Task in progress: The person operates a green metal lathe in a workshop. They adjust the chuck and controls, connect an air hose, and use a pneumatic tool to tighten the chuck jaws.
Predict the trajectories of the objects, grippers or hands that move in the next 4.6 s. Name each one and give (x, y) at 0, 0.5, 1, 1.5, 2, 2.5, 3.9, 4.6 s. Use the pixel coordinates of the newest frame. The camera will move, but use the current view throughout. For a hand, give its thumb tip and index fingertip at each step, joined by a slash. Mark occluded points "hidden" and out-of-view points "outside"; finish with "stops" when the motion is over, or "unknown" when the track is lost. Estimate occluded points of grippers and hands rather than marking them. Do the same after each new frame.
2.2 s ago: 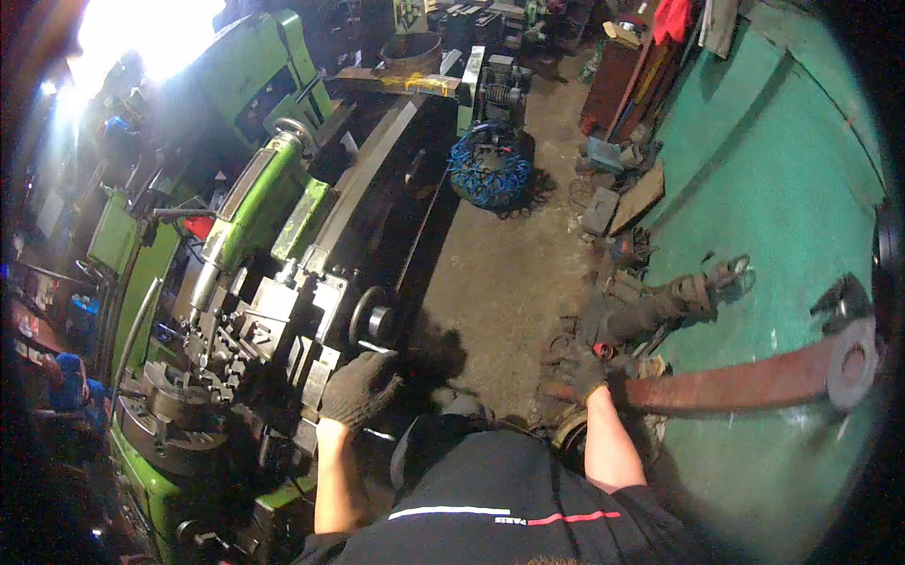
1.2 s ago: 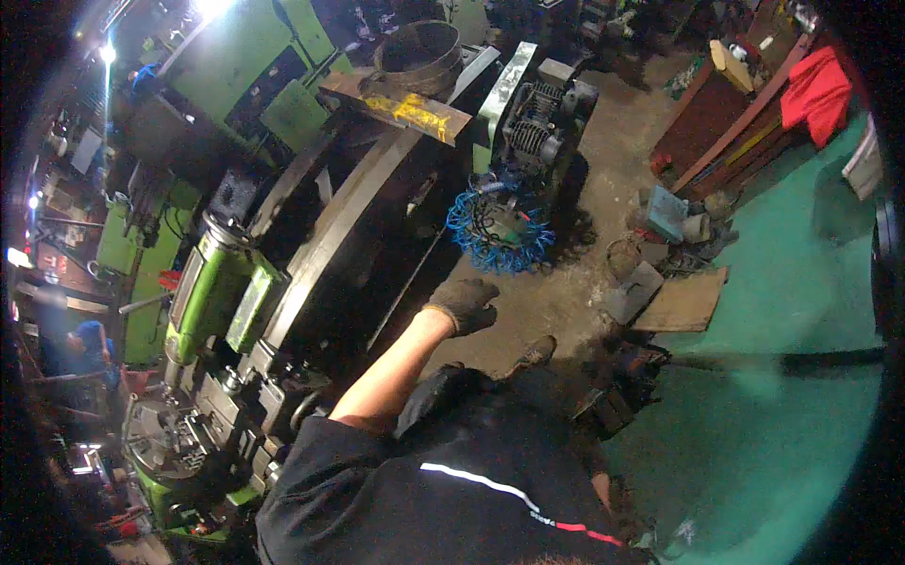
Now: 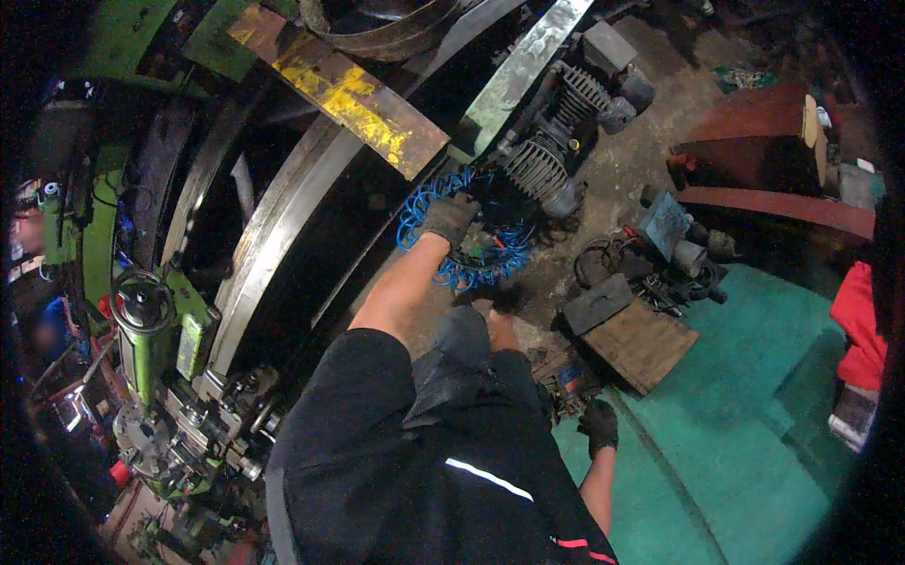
blue air blow gun: (475, 224) (477, 213) (529, 261) (310, 418) (262, 470) (266, 460) (359, 419) (371, 423)
blue coiled air hose: (464, 237) (464, 237) (456, 231) (475, 286) (461, 305) (461, 291) (469, 248) (454, 249)
left hand: (465, 218)/(472, 208) (481, 224)/(482, 205) (506, 254)/(511, 246) (343, 385)/(314, 374) (299, 431)/(275, 419) (304, 428)/(280, 417) (399, 431)/(384, 424) (400, 419)/(382, 412)
right hand: (588, 402)/(588, 398) (600, 376)/(606, 367) (616, 361)/(620, 351) (602, 295)/(607, 286) (540, 272)/(551, 256) (527, 261)/(534, 253) (528, 216)/(529, 219) (457, 281)/(457, 263)

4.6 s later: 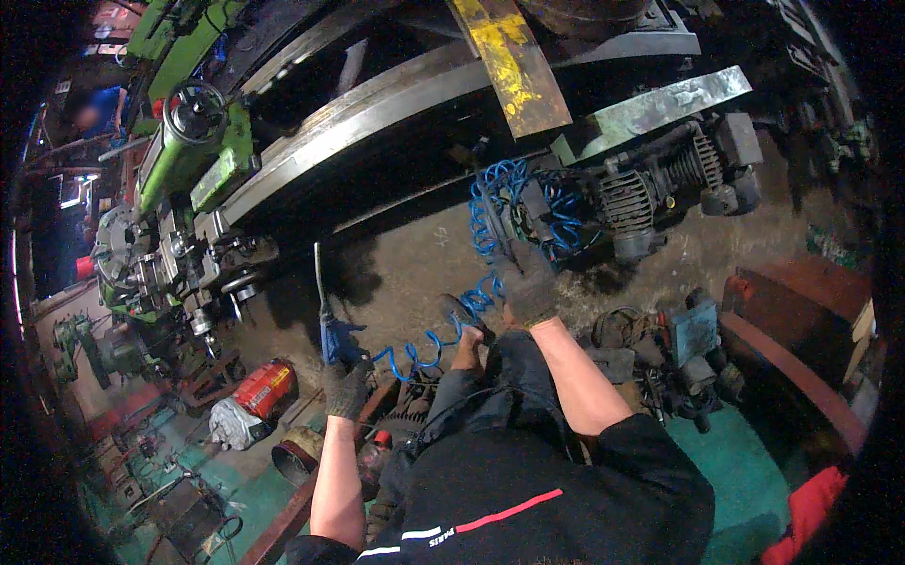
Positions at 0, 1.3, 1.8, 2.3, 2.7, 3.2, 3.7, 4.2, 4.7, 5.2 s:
blue air blow gun: (338, 340) (246, 329) (454, 261) (453, 253) (465, 266) (472, 259) (458, 267) (403, 293) (444, 266) (447, 270)
blue coiled air hose: (509, 233) (475, 262) (508, 235) (523, 236) (520, 229) (520, 229) (507, 222) (474, 236) (510, 234) (513, 236)
black power cord with plug: (534, 215) hidden (496, 251) (517, 250) (512, 250) (515, 235) (493, 244) (453, 251) (492, 231) (490, 232)
left hand: (365, 357)/(353, 339) (276, 322)/(277, 316) (459, 269)/(468, 263) (475, 276)/(478, 267) (482, 281)/(482, 267) (489, 277)/(487, 263) (473, 282)/(471, 270) (416, 299)/(412, 286) (458, 281)/(457, 272) (461, 276)/(462, 270)
right hand: (500, 259)/(508, 243) (541, 250)/(547, 230) (464, 287)/(472, 267) (579, 250)/(587, 254) (575, 246)/(582, 251) (549, 238)/(553, 236) (504, 251)/(506, 217) (431, 288)/(419, 269) (555, 228)/(562, 231) (560, 218)/(562, 218)

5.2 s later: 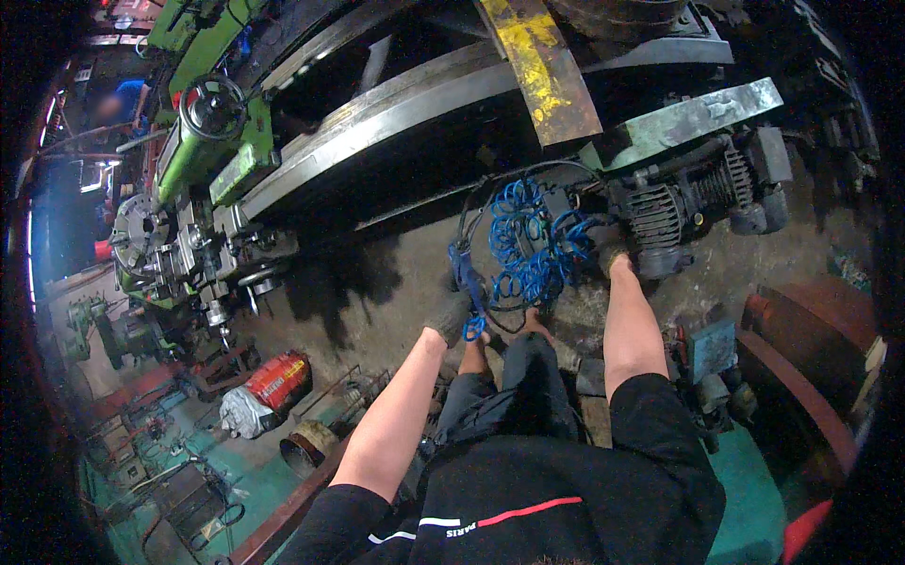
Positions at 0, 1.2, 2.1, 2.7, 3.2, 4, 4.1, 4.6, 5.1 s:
blue air blow gun: (465, 275) (475, 278) (473, 267) (483, 270) (397, 299) (235, 341) (218, 358) (146, 402) (172, 340)
blue coiled air hose: (534, 243) (521, 226) (535, 242) (535, 246) (457, 258) (422, 301) (367, 326) (289, 347) (360, 340)
black power cord with plug: (512, 237) (514, 253) (528, 227) (532, 234) (469, 275) (503, 292) (485, 296) (467, 300) (511, 265)
left hand: (480, 282)/(481, 275) (485, 289)/(483, 272) (488, 277)/(488, 263) (490, 278)/(491, 266) (413, 304)/(404, 289) (263, 336)/(253, 318) (237, 345)/(229, 335) (154, 384)/(152, 378) (192, 330)/(196, 323)
right hand: (584, 226)/(586, 226) (519, 265)/(520, 242) (576, 213)/(569, 213) (572, 221)/(580, 216) (417, 293)/(419, 278) (524, 271)/(536, 263) (519, 267)/(520, 262) (520, 226)/(515, 215) (533, 223)/(523, 207)

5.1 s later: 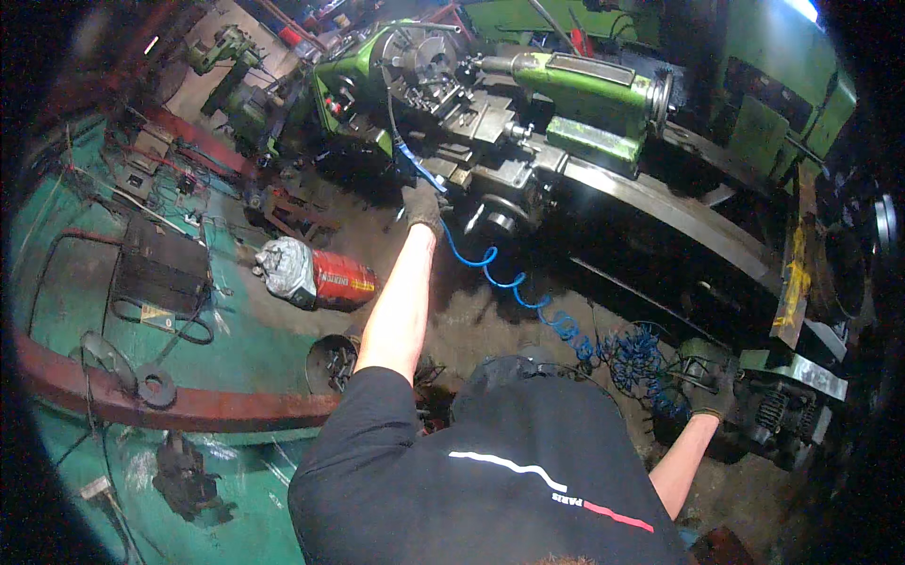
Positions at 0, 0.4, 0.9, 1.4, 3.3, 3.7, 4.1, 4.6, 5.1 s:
blue air blow gun: (413, 162) (391, 102) (418, 67) (423, 82) stops
blue coiled air hose: (587, 346) (575, 316) (559, 283) (576, 318) (608, 315) stops
black power cord with plug: (686, 379) (671, 359) (671, 340) (715, 342) (672, 357) (648, 352) (641, 384) (661, 355) (642, 423)
left hand: (418, 179)/(426, 179) (412, 117)/(398, 118) (436, 92)/(425, 83) (442, 104)/(420, 96) (653, 386)/(657, 378) (602, 311)/(615, 297) (594, 318)/(605, 315) (611, 261)/(624, 258) (608, 306)/(619, 307)
right hand: (724, 364)/(719, 352) (711, 358)/(712, 348) (693, 352)/(695, 345) (710, 382)/(714, 383) (683, 375)/(671, 362) (683, 346)/(678, 330) (705, 382)/(704, 352) (705, 438)/(714, 413) (677, 504)/(697, 488)

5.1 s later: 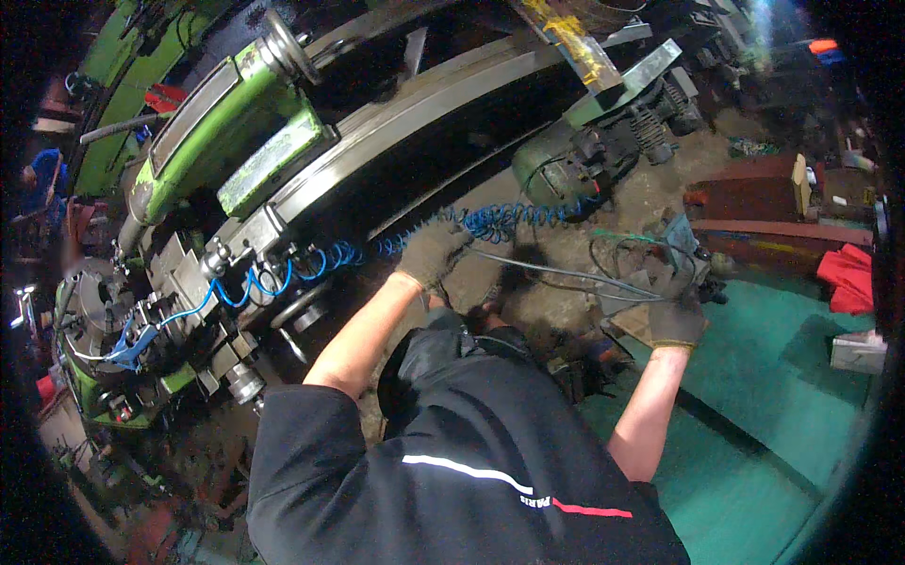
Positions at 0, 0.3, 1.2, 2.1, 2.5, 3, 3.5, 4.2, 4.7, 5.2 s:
black power cord with plug: (608, 285) (644, 285) (609, 292) (754, 344) (742, 326) (756, 321) (746, 315) (746, 306) (754, 323) (755, 269)
left hand: (461, 249)/(469, 236) (484, 259)/(489, 244) (533, 252)/(523, 238) (612, 264)/(609, 259) (599, 263)/(595, 257) (623, 251)/(625, 233) (561, 229)/(551, 226) (562, 222)/(551, 223) (543, 224)/(529, 224) (559, 221)/(545, 213)
right hand: (696, 286)/(694, 262) (698, 279)/(703, 261) (641, 277)/(647, 277) (804, 353)/(803, 346) (793, 326)/(796, 316) (802, 321)/(805, 311) (778, 304)/(776, 302) (802, 327)/(804, 327) (799, 314)/(803, 315) (791, 258)/(793, 257)

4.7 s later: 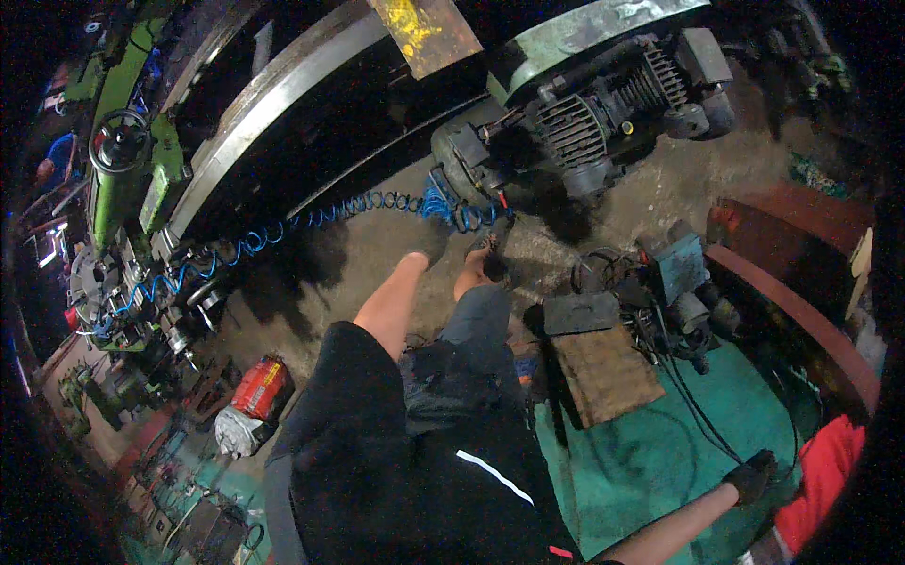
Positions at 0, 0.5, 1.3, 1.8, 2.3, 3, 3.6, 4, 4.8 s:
black power cord with plug: (714, 431) (734, 386) (815, 273) (839, 200) (851, 204) (852, 194) (861, 233) hidden hidden
left hand: (448, 230)/(438, 224) (454, 234)/(449, 218) (839, 256)/(831, 261) (762, 205)/(754, 188) (852, 207)/(850, 186) (804, 167)/(797, 165) (777, 147)/(777, 145) unknown
right hand: (767, 460)/(773, 461) (789, 403)/(795, 400) (797, 290)/(798, 287) (871, 277)/(873, 272) (871, 208)/(868, 206) unknown

